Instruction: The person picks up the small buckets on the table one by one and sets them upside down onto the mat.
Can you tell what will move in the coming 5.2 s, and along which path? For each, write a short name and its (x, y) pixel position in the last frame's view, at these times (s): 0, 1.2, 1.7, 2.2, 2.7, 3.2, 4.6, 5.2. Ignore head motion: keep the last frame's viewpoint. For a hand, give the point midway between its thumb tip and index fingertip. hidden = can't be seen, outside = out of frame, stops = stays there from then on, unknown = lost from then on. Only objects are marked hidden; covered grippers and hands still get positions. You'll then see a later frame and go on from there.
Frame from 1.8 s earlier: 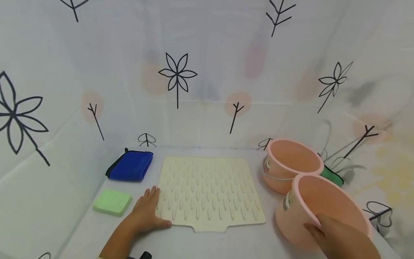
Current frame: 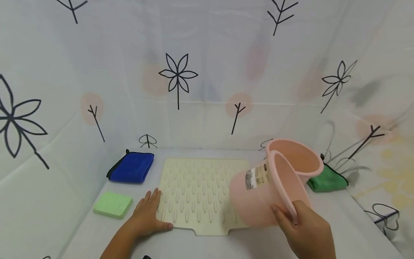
small pink plastic bucket: (268, 192) (228, 180) (219, 187) (222, 186) (222, 186) (222, 187) (220, 188) (207, 183)
right hand: (289, 215) (253, 200) (244, 201) (243, 200) (243, 199) (244, 201) (239, 201) (266, 201)

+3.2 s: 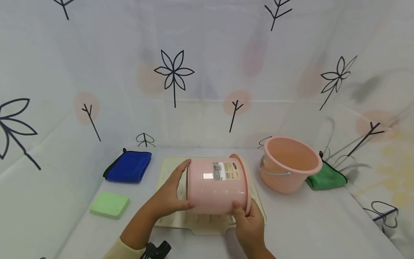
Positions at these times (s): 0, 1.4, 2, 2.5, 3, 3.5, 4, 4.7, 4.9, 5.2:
small pink plastic bucket: (219, 186) (216, 188) (204, 183) (189, 180) (167, 177) (144, 176) (154, 180) (172, 178) (174, 178) (177, 178)
left hand: (199, 181) (200, 185) (188, 180) (173, 177) (150, 176) (130, 176) (144, 173) (180, 164) (185, 161) (196, 162)
right hand: (241, 200) (237, 200) (264, 200) (260, 212) stops

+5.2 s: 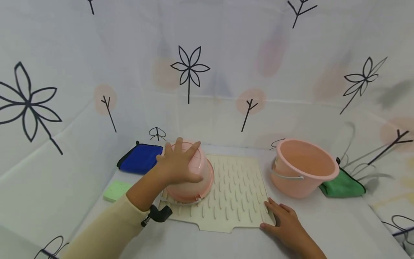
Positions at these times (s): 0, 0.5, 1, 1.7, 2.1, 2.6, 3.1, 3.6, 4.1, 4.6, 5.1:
left hand: (207, 159) (215, 159) (216, 159) (214, 156) (192, 152) (175, 186) (173, 206) stops
right hand: (268, 215) (269, 215) (269, 216) (268, 216) (269, 216) (269, 216) (269, 216) (269, 216) (273, 210) (294, 179) (292, 172)

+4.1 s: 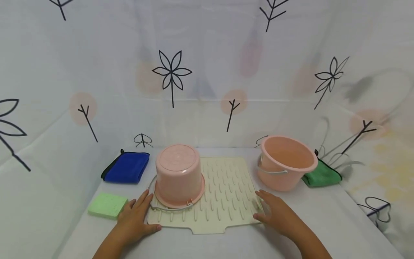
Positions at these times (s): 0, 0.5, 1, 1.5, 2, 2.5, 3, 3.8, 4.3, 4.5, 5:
small pink plastic bucket: (286, 163) (286, 163) (286, 163) (287, 163) (287, 163) (287, 164) (286, 162) (267, 166) (258, 172) (259, 175) (257, 179)
right hand: (261, 205) (278, 172) (276, 167) (276, 175) (277, 175) (279, 174) (281, 175) (280, 176) (278, 181) stops

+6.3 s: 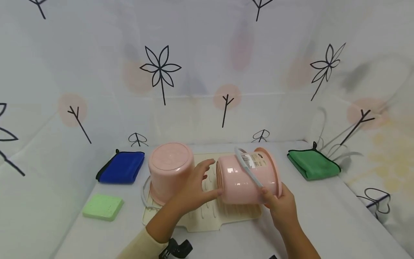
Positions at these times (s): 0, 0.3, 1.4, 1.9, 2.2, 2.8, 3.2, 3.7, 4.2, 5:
small pink plastic bucket: (249, 178) (248, 178) (248, 179) (245, 176) (244, 174) (246, 166) (238, 154) (233, 150) (228, 157) (227, 168)
left hand: (225, 176) (235, 177) (234, 183) (232, 180) (231, 178) (231, 169) (223, 157) (225, 150) (230, 153) (241, 160)
right hand: (271, 181) (270, 181) (267, 185) (283, 179) (271, 186) (258, 209) stops

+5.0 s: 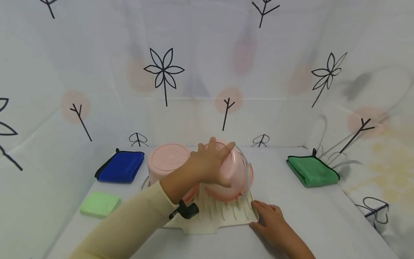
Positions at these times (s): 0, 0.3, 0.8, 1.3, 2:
left hand: (240, 163) (246, 159) (247, 154) (249, 163) (251, 158)

